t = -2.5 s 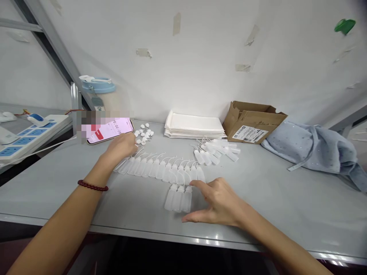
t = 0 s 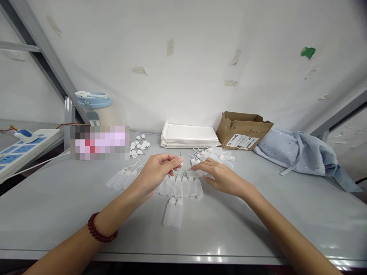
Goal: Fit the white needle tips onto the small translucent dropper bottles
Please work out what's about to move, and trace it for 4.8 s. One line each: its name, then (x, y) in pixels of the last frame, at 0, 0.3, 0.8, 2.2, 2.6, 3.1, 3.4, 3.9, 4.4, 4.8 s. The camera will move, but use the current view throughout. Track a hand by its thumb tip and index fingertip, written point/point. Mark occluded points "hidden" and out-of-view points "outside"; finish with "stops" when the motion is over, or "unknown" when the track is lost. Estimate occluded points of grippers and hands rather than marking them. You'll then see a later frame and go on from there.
translucent dropper bottle: (198, 173) (196, 175) (199, 177) (197, 188) (193, 176) (196, 177) (197, 178) (196, 177) (197, 181) (198, 186)
small white tip cap: (180, 163) (181, 164) (180, 164) (193, 175) (185, 165) (188, 165) (190, 169) (190, 172) (192, 177) (193, 182)
left hand: (184, 158)/(182, 165) (184, 159)/(183, 165) (184, 158)/(182, 164) (199, 181)/(195, 178) (192, 170)/(188, 166) (192, 170)/(192, 167) (194, 173)/(194, 170) (196, 177)/(192, 173) (195, 181)/(195, 178) (197, 187)/(198, 183)
right hand: (207, 176)/(191, 171) (204, 176)/(190, 173) (208, 172)/(197, 175) (196, 189)/(191, 193) (207, 174)/(201, 166) (197, 184)/(192, 169) (197, 185)/(193, 171) (198, 182)/(196, 176) (199, 181)/(196, 182) (198, 181)/(197, 188)

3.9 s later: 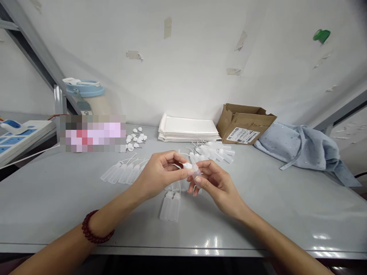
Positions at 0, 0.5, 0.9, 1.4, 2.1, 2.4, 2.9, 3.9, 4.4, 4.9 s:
translucent dropper bottle: (194, 172) (195, 176) (196, 181) (197, 182) (197, 182) (199, 185) (202, 185) (198, 180) (201, 180) (202, 175)
small white tip cap: (188, 167) (190, 172) (191, 177) (191, 177) (191, 177) (192, 180) (193, 178) (192, 177) (193, 176) (193, 173)
left hand: (193, 172)/(190, 168) (193, 176)/(193, 172) (195, 181)/(196, 178) (191, 180)/(195, 180) (195, 173)/(189, 182) (195, 175)/(191, 184) (192, 178)/(197, 180) (193, 178)/(195, 178) (190, 168)/(190, 178) (193, 172)/(191, 178)
right hand: (196, 177)/(194, 170) (197, 175)/(194, 177) (196, 176)/(195, 183) (195, 172)/(194, 184) (192, 182)/(189, 185) (193, 184)/(192, 190) (195, 177)/(195, 188) (195, 179)/(194, 188) (194, 182)/(190, 180) (195, 178)/(193, 173)

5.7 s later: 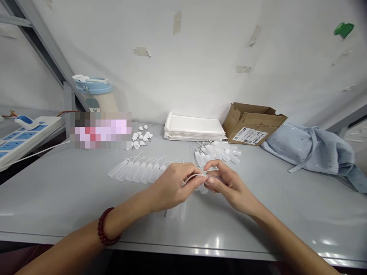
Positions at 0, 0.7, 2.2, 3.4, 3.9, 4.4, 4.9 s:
translucent dropper bottle: (210, 176) (210, 178) (194, 161) stops
translucent dropper bottle: (204, 188) (204, 188) (203, 183) (213, 167) (211, 181) (210, 181) (210, 178)
left hand: (204, 177)/(201, 185) (200, 173)/(191, 185) unknown
right hand: (207, 176)/(205, 173) (203, 179)/(205, 174) (203, 194)/(201, 173) (212, 162)/(209, 164) (206, 169)/(203, 175) (206, 169)/(202, 177) (205, 173)/(205, 175)

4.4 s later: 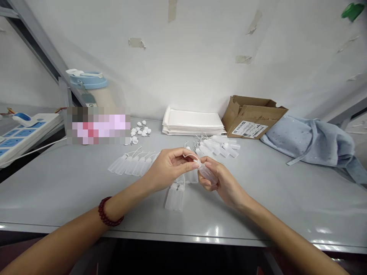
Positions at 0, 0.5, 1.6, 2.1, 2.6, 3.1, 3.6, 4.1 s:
translucent dropper bottle: (207, 173) (206, 170) (209, 179) (208, 179) (208, 182) (209, 183) (208, 182) (206, 183)
small white tip cap: (198, 163) (197, 164) (200, 171) (199, 173) (199, 177) (200, 179) (200, 178) hidden
left hand: (201, 165)/(201, 164) (199, 164)/(201, 162) (200, 171)/(200, 172) (198, 173)/(202, 177) (200, 177)/(201, 178) (197, 178)/(204, 181) (203, 178)/(202, 177) (203, 181)/(201, 183)
right hand: (203, 162)/(199, 170) (203, 166)/(203, 168) (201, 168)/(203, 177) (202, 165)/(203, 181) (202, 162)/(203, 185) (205, 158)/(205, 187) (208, 157)/(207, 189) (200, 168)/(209, 192)

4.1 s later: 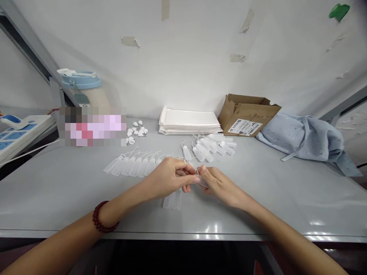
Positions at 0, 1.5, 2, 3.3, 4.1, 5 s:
translucent dropper bottle: (202, 181) (203, 166) (202, 167) (198, 164) (196, 153) (189, 153)
left hand: (200, 179)/(198, 181) (196, 168)/(195, 169) (196, 164)/(193, 173) (191, 167)/(190, 169) (137, 141)/(132, 140) unknown
right hand: (197, 166)/(206, 189) (200, 162)/(202, 174) (197, 172)/(195, 164) (200, 161)/(193, 168) (205, 151)/(194, 149) (172, 215)/(180, 186)

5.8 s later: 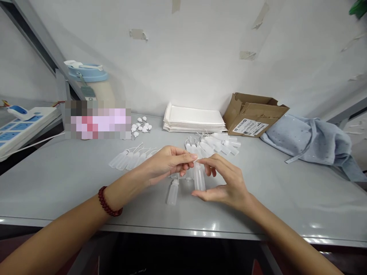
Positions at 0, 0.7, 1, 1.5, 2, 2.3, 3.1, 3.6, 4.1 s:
translucent dropper bottle: (199, 176) (196, 168) (202, 163) (201, 166) (204, 164) (204, 166) (206, 162) (204, 166) (207, 164)
left hand: (199, 157)/(196, 167) (196, 156)/(195, 160) (196, 158)/(196, 159) (196, 162)/(200, 159) (198, 161)/(199, 158) (199, 161)/(199, 164) (201, 160)/(195, 156) (199, 163)/(198, 162) (199, 164)/(201, 165)
right hand: (190, 192)/(196, 163) (199, 182)/(196, 161) (203, 168)/(199, 160) (200, 168)/(198, 164) (202, 167)/(201, 161) (202, 169)/(198, 163) (202, 167)/(201, 161) (200, 169)/(198, 164) (204, 167)/(208, 160)

